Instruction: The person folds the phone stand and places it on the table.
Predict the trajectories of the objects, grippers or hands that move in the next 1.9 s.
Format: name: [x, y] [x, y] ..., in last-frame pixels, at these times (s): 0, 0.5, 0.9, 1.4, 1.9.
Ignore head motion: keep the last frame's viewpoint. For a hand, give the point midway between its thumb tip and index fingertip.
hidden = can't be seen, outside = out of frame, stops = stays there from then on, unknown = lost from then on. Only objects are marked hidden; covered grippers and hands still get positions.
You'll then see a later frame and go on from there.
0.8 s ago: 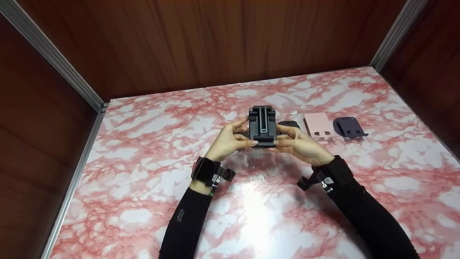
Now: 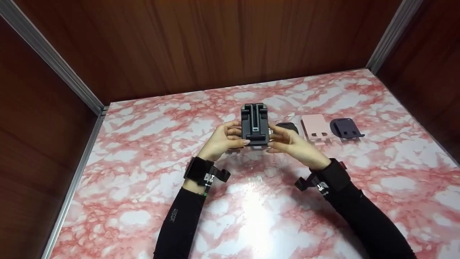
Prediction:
black rectangular folding phone stand: [254, 124] [232, 120] [211, 126] [203, 137] [202, 140]
left hand: [251, 132] [229, 127] [210, 132] [201, 142] [200, 145]

